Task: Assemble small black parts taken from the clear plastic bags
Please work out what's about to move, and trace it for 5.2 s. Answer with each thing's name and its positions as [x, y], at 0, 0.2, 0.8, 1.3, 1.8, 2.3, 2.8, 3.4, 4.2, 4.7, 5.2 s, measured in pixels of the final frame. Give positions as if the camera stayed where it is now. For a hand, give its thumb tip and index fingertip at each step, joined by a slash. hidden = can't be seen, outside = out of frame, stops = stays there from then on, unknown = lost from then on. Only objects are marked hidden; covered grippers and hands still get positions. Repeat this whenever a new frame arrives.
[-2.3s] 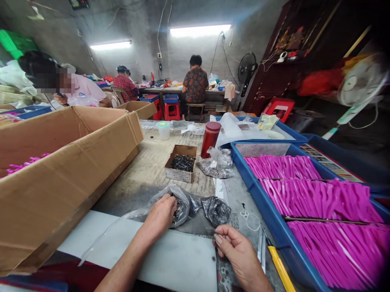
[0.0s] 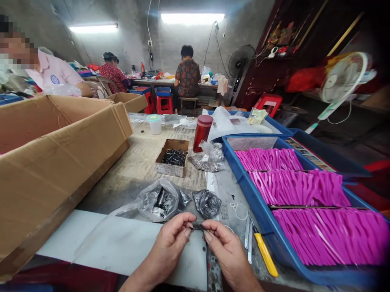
small black plastic part: [196, 225] [198, 231] [198, 236] [198, 239] [198, 239] [199, 241] [200, 238] [198, 234] hidden hidden hidden
tiny dark metal part: [203, 229] [202, 231] [202, 236] [201, 238] [201, 238] [201, 240] [201, 238] [200, 235] hidden hidden hidden
left hand: [190, 230]/[196, 222] [194, 235]/[198, 226] [194, 239]/[199, 229] [193, 240]/[200, 230] [193, 240]/[200, 230] [194, 244]/[203, 235] [194, 243]/[205, 236] [190, 233]/[197, 219] [162, 160]/[166, 155] [162, 199]/[168, 201] unknown
right hand: [204, 233]/[200, 228] [204, 234]/[201, 230] [204, 239]/[202, 237] [204, 241]/[203, 240] [203, 242]/[203, 242] [203, 244]/[202, 242] [200, 243]/[199, 238] [203, 235]/[201, 229] [209, 206]/[205, 209] [210, 206]/[206, 210] [210, 203]/[208, 210]

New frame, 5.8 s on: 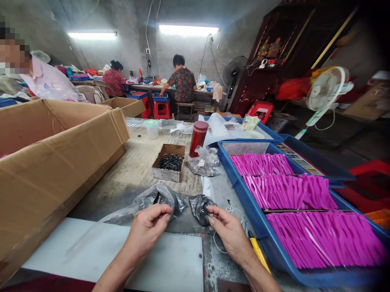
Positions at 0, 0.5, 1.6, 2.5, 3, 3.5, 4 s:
small black plastic part: [170, 214] [190, 229] [198, 235] [197, 237] [195, 232] hidden hidden
tiny dark metal part: [208, 213] [207, 223] [203, 233] [200, 234] [198, 232] hidden hidden
left hand: [168, 215]/[172, 216] [188, 232]/[194, 224] [192, 241]/[198, 224] [191, 241]/[197, 221] [189, 236]/[192, 215] [165, 161]/[165, 149] [155, 202]/[160, 205]
right hand: [208, 218]/[205, 210] [206, 224]/[207, 225] [205, 231]/[205, 244] [200, 237]/[199, 244] [199, 235]/[197, 233] [209, 219]/[207, 215] [211, 213]/[207, 213]

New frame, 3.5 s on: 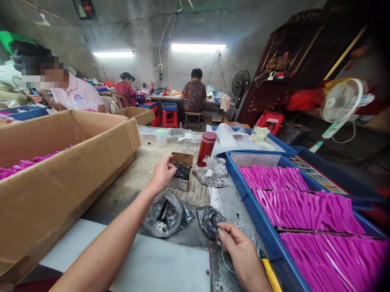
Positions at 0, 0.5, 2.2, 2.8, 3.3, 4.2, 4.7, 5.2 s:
small black plastic part: hidden hidden hidden hidden [166, 210] [186, 223] [207, 245] [208, 246]
tiny dark metal part: hidden hidden hidden hidden hidden [215, 222] [214, 234] [211, 239]
left hand: [175, 169]/[175, 157] [164, 210]/[169, 212] unknown
right hand: [218, 231]/[216, 227] [220, 226]/[216, 226] [213, 226]/[211, 229] [214, 224]/[212, 229] [214, 222]/[210, 228] [219, 225]/[213, 222] [213, 238]/[215, 228] [211, 243]/[213, 231]

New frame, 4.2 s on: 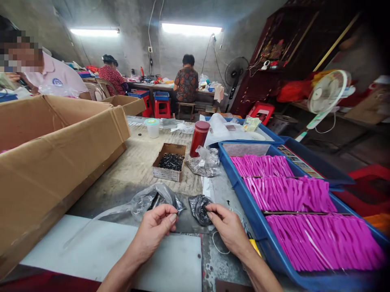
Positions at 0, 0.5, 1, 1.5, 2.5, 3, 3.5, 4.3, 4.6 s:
small black plastic part: [177, 213] [198, 232] [199, 233] [199, 230] stops
tiny dark metal part: [207, 210] [205, 222] [203, 227] [202, 228] stops
left hand: [178, 216]/[177, 217] [201, 233]/[199, 237] [203, 233]/[201, 235] [200, 232]/[198, 234] [199, 230]/[197, 231] [198, 229]/[196, 231] [197, 228]/[197, 231] [197, 229]/[199, 235] [198, 231]/[199, 237]
right hand: [210, 213]/[204, 211] [204, 226]/[206, 216] [202, 230]/[204, 219] [203, 231]/[202, 227] [200, 234]/[202, 221] [197, 232]/[199, 227] [202, 230]/[203, 231] [198, 235]/[199, 230] [199, 235]/[200, 231]

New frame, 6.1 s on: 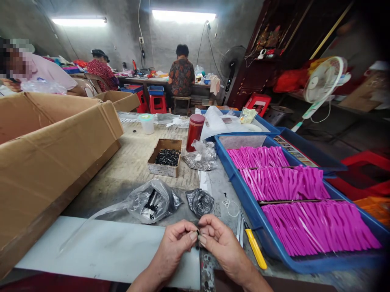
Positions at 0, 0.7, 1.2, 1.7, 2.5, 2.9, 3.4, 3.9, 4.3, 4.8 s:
left hand: [200, 233]/[199, 241] [197, 232]/[197, 239] [197, 233]/[197, 240] [198, 233]/[199, 241] [162, 154]/[164, 153] [150, 200]/[154, 205] [155, 204]/[157, 211] [151, 200]/[150, 205] [151, 202]/[156, 204] [157, 199]/[162, 200]
right hand: [198, 236]/[200, 229] [200, 234]/[201, 223] [199, 234]/[201, 221] [199, 232]/[201, 219] [203, 203]/[199, 207] [202, 205]/[198, 210] [202, 205]/[199, 210] [202, 205]/[199, 208] [205, 209]/[198, 206] [206, 211]/[200, 209]

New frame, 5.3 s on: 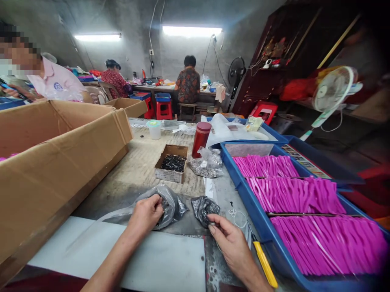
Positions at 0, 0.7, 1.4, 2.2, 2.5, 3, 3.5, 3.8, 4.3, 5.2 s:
small black plastic part: [161, 200] [194, 233] [199, 238] [198, 239] [199, 241] [199, 238] hidden hidden hidden hidden
tiny dark metal part: [209, 221] [207, 232] [204, 237] [202, 238] [204, 240] [202, 238] hidden hidden hidden hidden
left hand: [158, 205]/[161, 209] [188, 234]/[197, 233] [195, 242]/[199, 227] [193, 243]/[200, 228] [193, 242]/[198, 225] [192, 242]/[198, 224] [169, 165]/[168, 154] [167, 169]/[168, 160] [156, 206]/[161, 211] [158, 208]/[162, 214]
right hand: [211, 226]/[205, 218] [206, 231]/[208, 234] [204, 236]/[204, 245] [203, 237]/[204, 249] [204, 236]/[205, 249] [203, 235]/[204, 248] [208, 233]/[205, 238] [213, 233]/[211, 237] [210, 213]/[206, 217] [211, 214]/[206, 218]

